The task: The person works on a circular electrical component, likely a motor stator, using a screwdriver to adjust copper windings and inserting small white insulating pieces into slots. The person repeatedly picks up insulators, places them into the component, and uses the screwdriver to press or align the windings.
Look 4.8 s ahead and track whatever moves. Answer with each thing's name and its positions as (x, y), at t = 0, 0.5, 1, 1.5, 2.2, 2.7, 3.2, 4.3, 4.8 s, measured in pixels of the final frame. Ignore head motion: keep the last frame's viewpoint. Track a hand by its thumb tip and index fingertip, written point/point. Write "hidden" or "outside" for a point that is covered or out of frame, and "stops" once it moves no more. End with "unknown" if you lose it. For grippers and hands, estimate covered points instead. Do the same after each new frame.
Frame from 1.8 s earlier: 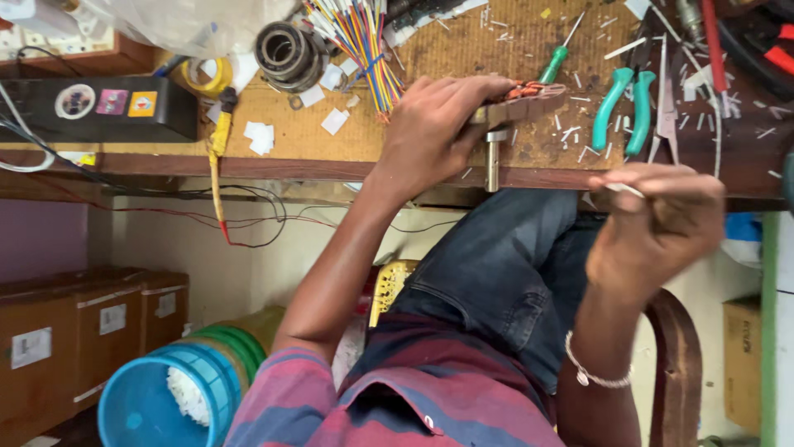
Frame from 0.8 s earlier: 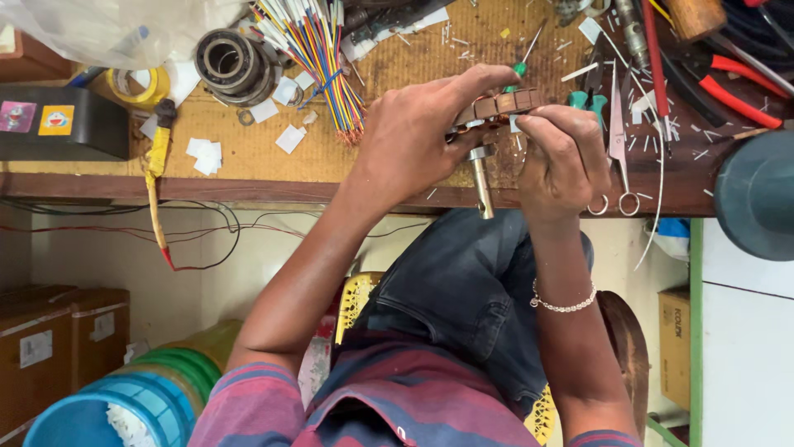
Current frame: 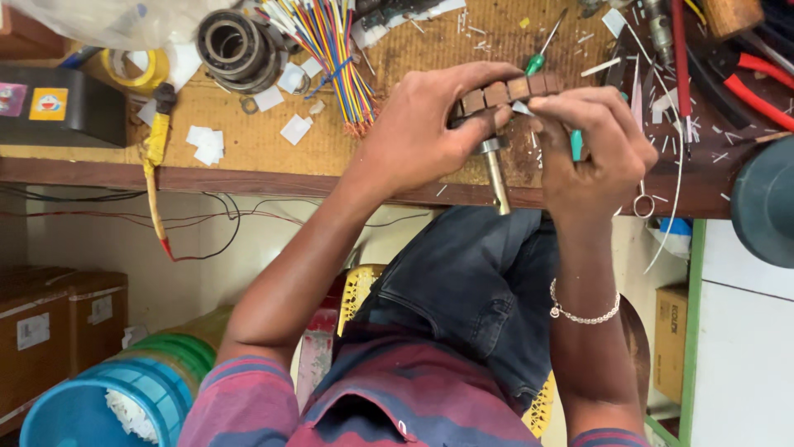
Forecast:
motor stator with copper windings and shaft: (499, 96) (509, 111) (518, 112) (520, 109) (501, 171) (473, 178) (475, 173) (482, 165) (481, 163)
small white insulating piece: (521, 108) (518, 122) (520, 127) (520, 123) hidden hidden hidden hidden hidden
left hand: (505, 116)/(515, 67) (491, 136)/(506, 91) (491, 139)/(498, 95) (497, 133)/(493, 98) (466, 184)/(500, 144) (465, 214)/(467, 146) (464, 201)/(461, 165) (476, 200)/(471, 167) (474, 196)/(468, 165)
right hand: (539, 105)/(543, 102) (538, 123)/(540, 117) (540, 131)/(532, 128) (532, 128)/(532, 124) (489, 188)/(509, 195) (474, 189)/(503, 146) (474, 197)/(499, 156) (486, 189)/(508, 161) (492, 191)/(507, 158)

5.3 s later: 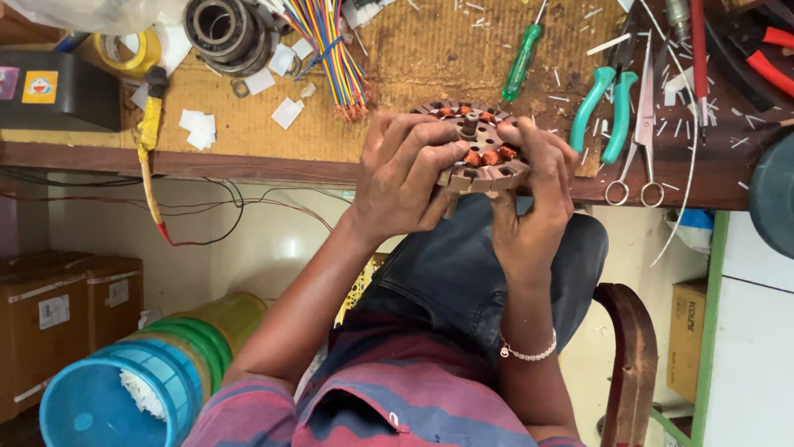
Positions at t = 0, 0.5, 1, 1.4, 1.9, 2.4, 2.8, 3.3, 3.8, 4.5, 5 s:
motor stator with copper windings and shaft: (474, 147) (472, 142) (474, 142) (478, 150) (475, 146) (487, 144) (502, 105) (495, 65) (498, 74) (506, 125) (508, 96)
green-handled screwdriver: (527, 47) (527, 47) (527, 47) (527, 47) (527, 47) (527, 47) (527, 47) (527, 47) (527, 47) (530, 23) (715, 75)
left hand: (467, 181)/(460, 144) (467, 180)/(456, 141) (468, 181)/(457, 147) (471, 190)/(469, 150) (478, 180)/(462, 150) (475, 186)/(493, 153) (494, 135)/(506, 58) (492, 95)/(506, 23) (494, 102)/(509, 30) (475, 149)/(513, 100) (484, 137)/(511, 77)
right hand: (483, 178)/(519, 121) (476, 167)/(497, 142) (477, 166)/(498, 145) (492, 168)/(508, 148) (495, 174)/(521, 126) (493, 168)/(517, 136) (515, 116)/(555, 70) (524, 107)/(532, 82) (539, 118)/(523, 88) (564, 46)/(529, 8) (725, 83)/outside

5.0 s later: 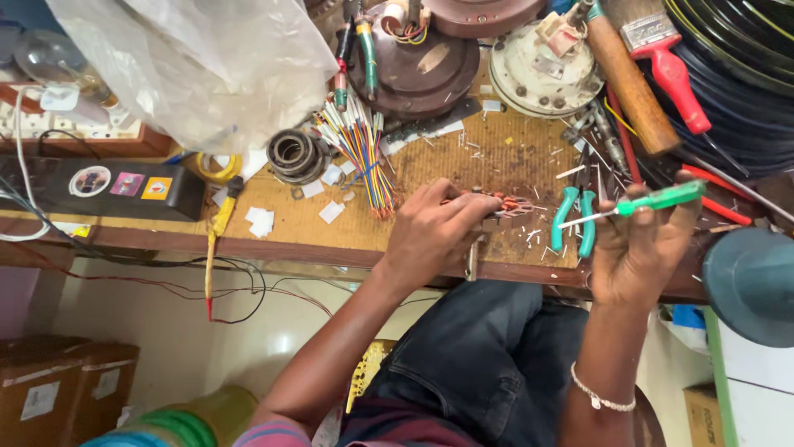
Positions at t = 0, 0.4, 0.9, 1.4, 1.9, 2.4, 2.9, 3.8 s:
green-handled screwdriver: (643, 204) (622, 274) (585, 271) (582, 264) (566, 261) (541, 274) (563, 252) (577, 223)
left hand: (484, 235)/(500, 197) (481, 243)/(495, 206) (483, 238)/(491, 209) (489, 245)/(495, 209) (495, 248)/(495, 208) (491, 237)/(491, 209) (491, 237)/(490, 210) (492, 237)/(487, 204)
right hand: (643, 208)/(683, 183) (624, 279)/(669, 253) (561, 261)/(632, 250) (558, 251)/(613, 256) (541, 248)/(586, 250) (521, 260)/(543, 256) (533, 246)/(554, 242) (565, 224)/(601, 219)

